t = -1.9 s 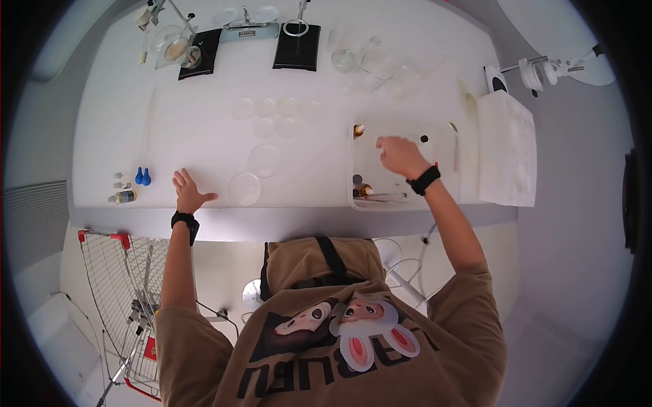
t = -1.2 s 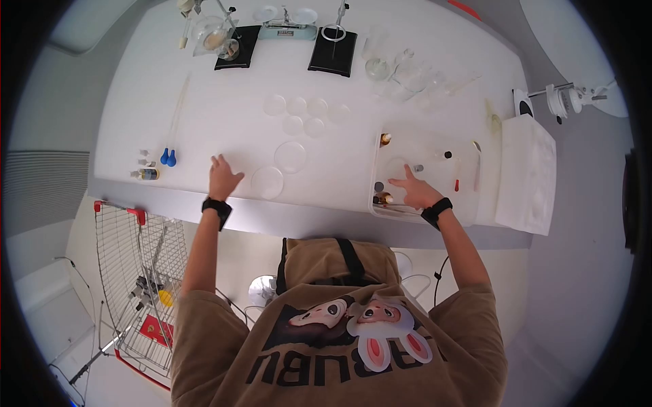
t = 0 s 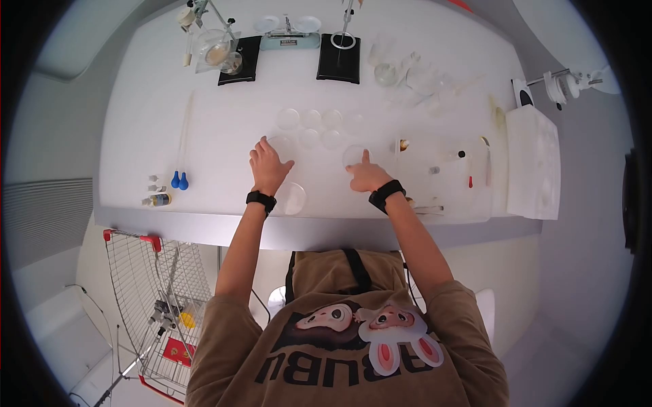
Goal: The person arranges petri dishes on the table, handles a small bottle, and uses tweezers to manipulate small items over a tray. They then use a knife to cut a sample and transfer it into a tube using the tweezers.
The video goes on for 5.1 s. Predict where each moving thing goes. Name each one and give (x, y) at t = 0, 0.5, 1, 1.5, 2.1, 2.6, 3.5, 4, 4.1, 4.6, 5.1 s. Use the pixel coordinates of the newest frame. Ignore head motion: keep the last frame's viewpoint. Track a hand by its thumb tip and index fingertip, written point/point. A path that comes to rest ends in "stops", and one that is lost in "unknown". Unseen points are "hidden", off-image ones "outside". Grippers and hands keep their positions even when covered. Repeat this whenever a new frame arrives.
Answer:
large clear petri dish: (288, 197) (288, 197) (288, 197) (292, 199) (289, 197) (308, 178) (305, 168) stops
large clear petri dish: hidden hidden hidden hidden (417, 177) (424, 185) (341, 189) (340, 177) (340, 176) (339, 171) (341, 169)
left hand: (290, 164)/(264, 139) (295, 158)/(269, 133) (297, 153)/(271, 128) (312, 207)/(294, 183) (305, 214)/(293, 199) (320, 194)/(305, 177) (315, 188)/(305, 178) (309, 193)/(306, 181) stops
right hand: (360, 182)/(348, 168) (357, 170)/(346, 152) (367, 173)/(362, 147) (426, 200)/(414, 187) (416, 197)/(416, 190) (430, 203)/(434, 198) (343, 210)/(345, 202) (343, 195)/(344, 194) (345, 197)/(344, 192) (343, 189)/(344, 187) (344, 189)/(344, 183)

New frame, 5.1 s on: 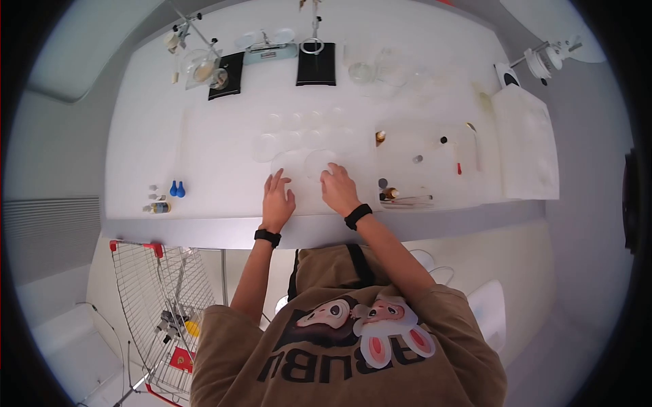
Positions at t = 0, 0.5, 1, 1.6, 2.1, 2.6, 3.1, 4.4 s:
slim clear bottle with silver cap: (418, 159) hidden hidden hidden (493, 136) hidden hidden (453, 124)
left hand: (289, 191)/(289, 181) (294, 193)/(292, 181) (292, 219)/(286, 208) (320, 215)/(317, 203) (318, 226)/(315, 214) (312, 243)/(307, 232) (297, 222)/(288, 214) unknown
right hand: (326, 184)/(325, 177) (418, 166)/(422, 163) (420, 160)/(420, 156) (424, 167)/(422, 166) (500, 136)/(503, 140) (476, 140)/(479, 139) (474, 143)/(476, 141) (468, 121)/(464, 115)

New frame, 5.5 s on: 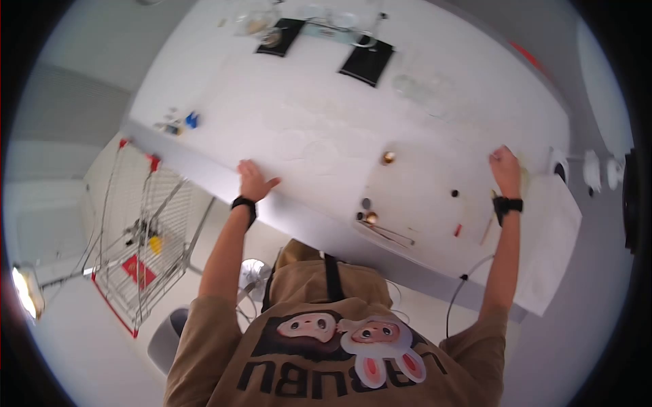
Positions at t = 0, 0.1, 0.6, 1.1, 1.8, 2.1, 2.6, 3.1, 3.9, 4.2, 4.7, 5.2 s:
slim clear bottle with silver cap: hidden hidden (416, 178) (192, 173) (169, 131) (174, 128) hidden hidden hidden hidden hidden hidden
clear bottle with black cap: (452, 193) (452, 193) (452, 193) (452, 193) (452, 193) (452, 193) (452, 193) (452, 193) (445, 187) (219, 131) (166, 112) (174, 115)
left hand: (279, 181)/(247, 162) (279, 181)/(247, 162) (278, 165)/(260, 143) (198, 179)/(195, 164) (175, 131)/(170, 128) (177, 128)/(172, 125) (173, 131)/(165, 126) (194, 154)/(191, 151) (206, 185)/(202, 178) (193, 165)/(177, 162) (201, 163)/(177, 157) unknown
right hand: (491, 155)/(496, 154) (492, 155)/(495, 152) (416, 183)/(421, 172) (195, 179)/(196, 166) (260, 205)/(268, 200) (260, 211)/(268, 205) (282, 223)/(291, 216) (444, 224)/(450, 223) (443, 189)/(451, 186) (226, 134)/(227, 121) (166, 112)/(168, 106) (173, 115)/(176, 111)

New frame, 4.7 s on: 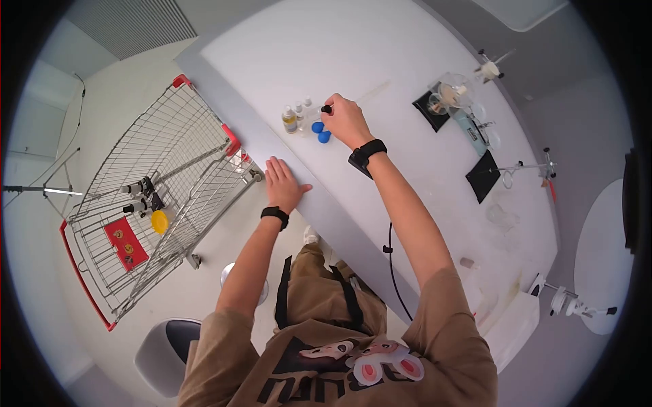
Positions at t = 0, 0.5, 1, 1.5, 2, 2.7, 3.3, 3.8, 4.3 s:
clear bottle with black cap: (322, 112) (311, 113) stops
amber dropper bottle: (469, 263) (469, 263) (469, 263) (469, 263) (469, 263) (469, 263) (491, 262) (322, 178) hidden
right hand: (326, 114)/(329, 107) (314, 113)/(317, 109) (317, 119)/(321, 112) (425, 230)/(426, 221) (487, 284)/(489, 280) (477, 267)/(478, 268) (498, 268)/(501, 268) (328, 183)/(332, 176) (296, 136)/(295, 133)

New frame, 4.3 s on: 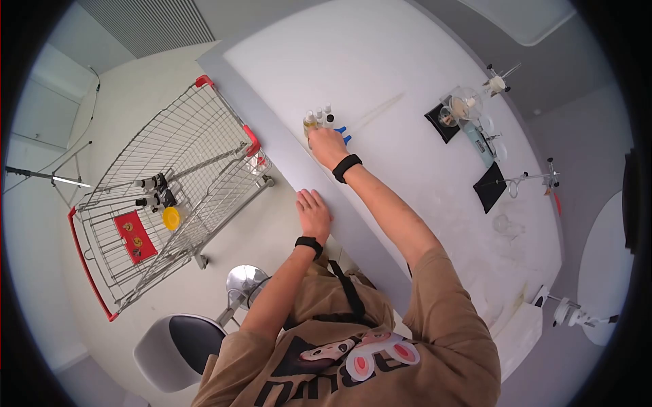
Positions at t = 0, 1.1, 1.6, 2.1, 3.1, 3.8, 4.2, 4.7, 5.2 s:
amber dropper bottle: (453, 308) (453, 308) (453, 308) (472, 309) hidden (327, 142) stops
clear bottle with gray cap: (457, 300) (457, 300) (457, 300) (457, 300) (457, 300) (457, 300) (457, 300) (466, 301) (491, 294)
left hand: (328, 217)/(310, 191) (326, 215)/(308, 193) (375, 212)/(365, 194) (327, 206)/(317, 187) (329, 197)/(301, 166) (321, 194)/(299, 164) stops
right hand: (316, 140)/(315, 137) (478, 298)/(483, 294) (454, 313)/(458, 311) (473, 311)/(477, 310) (324, 146)/(331, 144) (429, 239)/(432, 232) (469, 308)/(473, 302) (463, 301)/(465, 300) (487, 296)/(493, 293)

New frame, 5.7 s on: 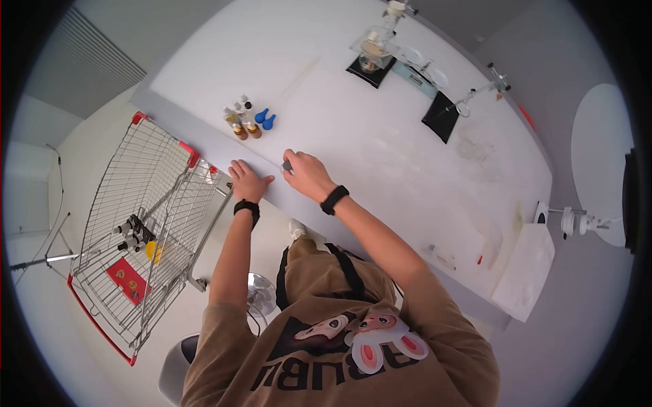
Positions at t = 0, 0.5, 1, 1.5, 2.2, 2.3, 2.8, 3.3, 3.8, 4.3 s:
clear bottle with gray cap: (287, 166) (247, 143) (247, 138) (247, 133) (247, 133) (247, 133) (247, 133) (247, 133) (247, 133) hidden
small bottle with black cap: (431, 247) (431, 247) (431, 247) (431, 247) (431, 248) (429, 247) (470, 224) (281, 140) (262, 133) hidden
left hand: (272, 179)/(237, 162) (260, 172)/(239, 160) (259, 173)/(238, 161) (270, 180)/(238, 161) (264, 177)/(238, 164) (262, 177)/(238, 166) (269, 179)/(246, 171) stops
right hand: (288, 170)/(290, 163) (248, 150)/(246, 140) (250, 139)/(244, 129) (291, 169)/(292, 160) (442, 256)/(445, 249) (438, 254)/(440, 249) (476, 227)/(479, 224) (282, 138)/(283, 136) (259, 134)/(260, 128) (328, 169)/(328, 164)

